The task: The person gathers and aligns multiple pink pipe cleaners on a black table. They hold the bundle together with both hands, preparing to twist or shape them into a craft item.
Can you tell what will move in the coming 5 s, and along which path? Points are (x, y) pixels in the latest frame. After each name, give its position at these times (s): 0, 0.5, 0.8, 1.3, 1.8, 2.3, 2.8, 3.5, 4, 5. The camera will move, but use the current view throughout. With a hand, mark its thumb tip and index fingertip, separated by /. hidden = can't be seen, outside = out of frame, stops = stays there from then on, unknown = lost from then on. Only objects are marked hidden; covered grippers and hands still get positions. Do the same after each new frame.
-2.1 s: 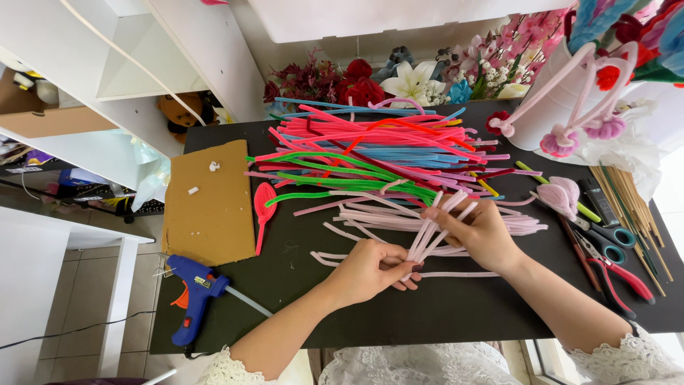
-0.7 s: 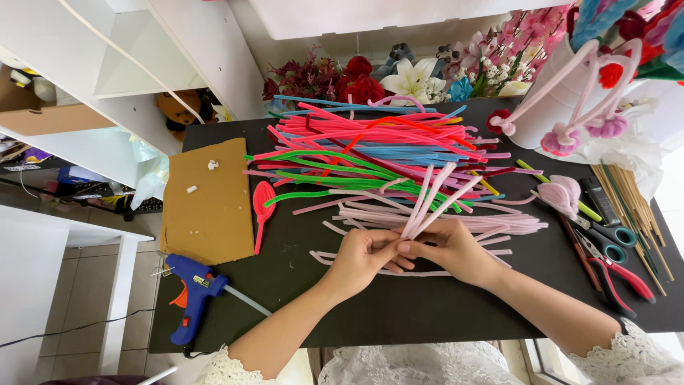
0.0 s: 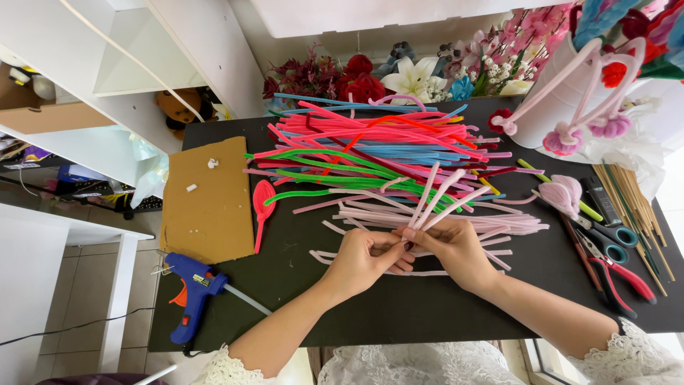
bundle of pale pink pipe cleaners: (432, 205) (437, 217) (435, 217) (417, 196) (441, 219) (440, 222) (344, 163) (352, 156) (352, 156) (396, 172)
pale pink pipe cleaner: hidden hidden hidden hidden hidden hidden hidden (418, 211) (431, 180) (433, 197)
left hand: (408, 247)/(416, 255) (409, 258)/(413, 266) (407, 257)/(410, 265) (400, 240)/(405, 249) (410, 258)/(416, 265) (412, 259)/(414, 269) (362, 201)/(372, 202) (363, 200)/(374, 210) (361, 200)/(372, 215) (363, 205)/(370, 196)
right hand: (401, 231)/(395, 230) (442, 195)/(433, 195) (503, 159)/(493, 156) (472, 203)/(460, 171) (403, 242)/(393, 237) (447, 204)/(441, 210) (455, 208)/(445, 210) (443, 215)/(433, 208) (473, 180)/(466, 175) (466, 199)/(453, 187)

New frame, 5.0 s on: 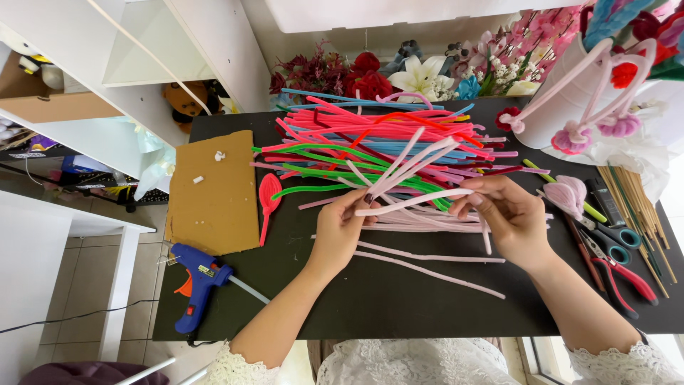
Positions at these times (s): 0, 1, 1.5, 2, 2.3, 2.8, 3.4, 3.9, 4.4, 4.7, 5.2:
bundle of pale pink pipe cleaners: (402, 169) (394, 191) (376, 248) (381, 260) (385, 263) (384, 273) (434, 307) (426, 294) (444, 288) (440, 285) (454, 305)
pale pink pipe cleaner: (438, 195) (453, 176) (435, 179) (397, 226) (405, 224) (384, 225) (377, 248) (390, 284) (415, 252) (391, 220) (374, 263)
left hand: (369, 201)/(376, 192) (345, 189)/(346, 187) (404, 229)/(406, 215) (415, 240)/(413, 234) (411, 245)/(412, 237) (416, 249)/(416, 236) (334, 208)/(382, 181) (405, 247)/(427, 250) (397, 271)/(425, 248) (399, 250)/(422, 234) (402, 246)/(419, 229)
right hand: (471, 197)/(458, 184) (482, 188)/(481, 183) (465, 195)/(461, 187) (424, 230)/(420, 224) (422, 232)/(416, 225) (419, 238)/(413, 232) (433, 258)/(430, 253) (431, 248)/(425, 246) (447, 235)/(442, 228) (444, 233)/(440, 227) (441, 253)/(436, 251)

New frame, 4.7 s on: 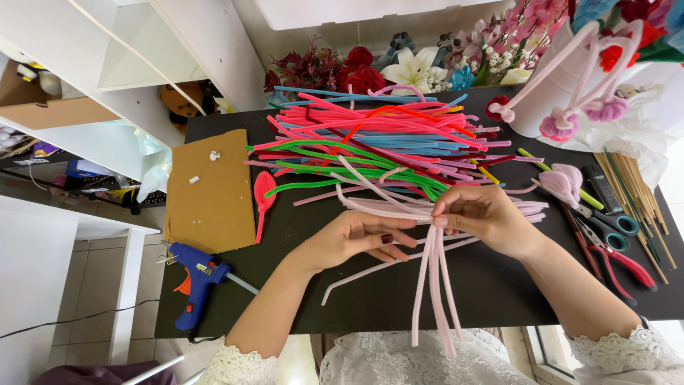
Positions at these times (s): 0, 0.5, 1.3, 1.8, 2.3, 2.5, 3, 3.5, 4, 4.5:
bundle of pale pink pipe cleaners: (435, 276) (447, 295) (398, 261) (388, 248) (392, 222) (393, 222) (376, 226) (358, 229) (363, 224) (362, 226)
pale pink pipe cleaner: (385, 213) (367, 255) hidden hidden hidden hidden hidden hidden hidden hidden
left hand: (391, 242)/(414, 225) (394, 238)/(411, 220) (411, 235)/(416, 231) (404, 225)/(411, 240) (393, 214)/(405, 230) (389, 212)/(402, 226) (378, 206)/(393, 210) (353, 193)/(372, 195) (354, 192)/(373, 187) (358, 190)/(369, 174)
right hand: (437, 223)/(434, 218) (434, 244)/(430, 241) (418, 219)/(416, 211) (421, 212)/(416, 205) (424, 214)/(418, 208) (424, 215)/(417, 207) (397, 210)/(398, 200) (368, 193)/(367, 187) (365, 188)/(367, 178) (363, 194)/(363, 187)

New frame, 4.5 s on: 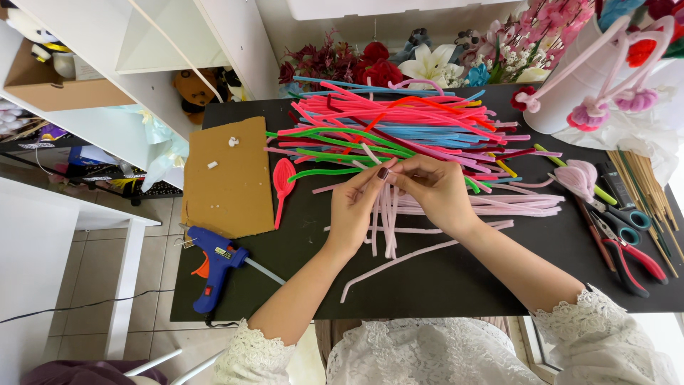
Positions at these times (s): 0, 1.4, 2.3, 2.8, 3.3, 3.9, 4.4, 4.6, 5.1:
bundle of pale pink pipe cleaners: (387, 209) (387, 214) (380, 207) (384, 199) (429, 197) (427, 193) (433, 164) (435, 163) (444, 172)
left hand: (385, 172)/(396, 157) (377, 173)/(385, 159) (372, 171)/(373, 153) (372, 164)/(374, 150) (388, 186)/(397, 178) (398, 180)/(401, 172) (392, 177)/(393, 164) (401, 178)/(400, 167) (416, 196)/(422, 190)
right hand: (388, 177)/(388, 170) (395, 184)/(394, 174) (367, 208)/(361, 230) (374, 218)/(390, 235) (441, 210)/(459, 225) (434, 221)/(428, 224) (449, 171)/(457, 142) (412, 209)/(413, 188) (425, 191)/(421, 187)

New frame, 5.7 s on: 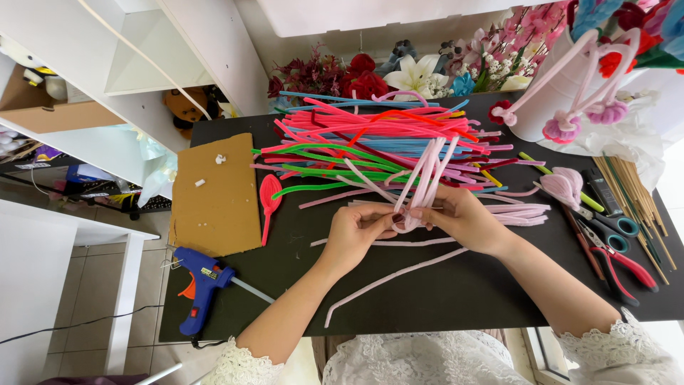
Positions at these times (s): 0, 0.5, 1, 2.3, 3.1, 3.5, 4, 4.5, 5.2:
bundle of pale pink pipe cleaners: (423, 187) (418, 189) (412, 194) (405, 204) stops
left hand: (397, 216)/(401, 209) (401, 217)/(403, 209) (373, 195)/(381, 194) (391, 209)/(396, 197) (394, 211)/(398, 204) (393, 210)/(396, 204) (395, 213)/(397, 206) (389, 202)/(388, 187) (394, 212)/(385, 194)
right hand: (414, 214)/(406, 205) (403, 217)/(402, 207) (423, 199)/(426, 180) (410, 218)/(401, 212) (399, 218)/(400, 212) (400, 216)/(401, 212) (398, 220)/(399, 214) (406, 215)/(408, 207) (395, 222)/(396, 212)

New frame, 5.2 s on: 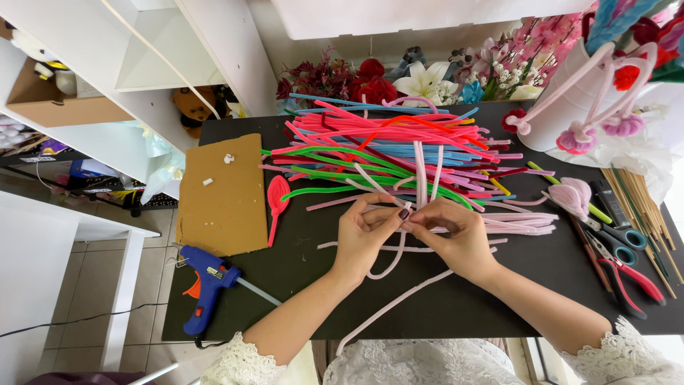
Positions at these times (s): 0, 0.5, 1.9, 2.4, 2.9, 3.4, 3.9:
left hand: (406, 217)/(397, 199) (414, 225)/(406, 209) (397, 210)/(425, 226) (421, 236)/(429, 244) (420, 233)/(423, 253) (420, 236)/(434, 246) (408, 241)/(429, 249)
right hand: (406, 227)/(407, 218) (416, 217)/(411, 216) (466, 187)/(461, 196) (418, 226)/(416, 232) (473, 181)/(466, 188) (483, 172)/(477, 180) (503, 167)/(498, 170)

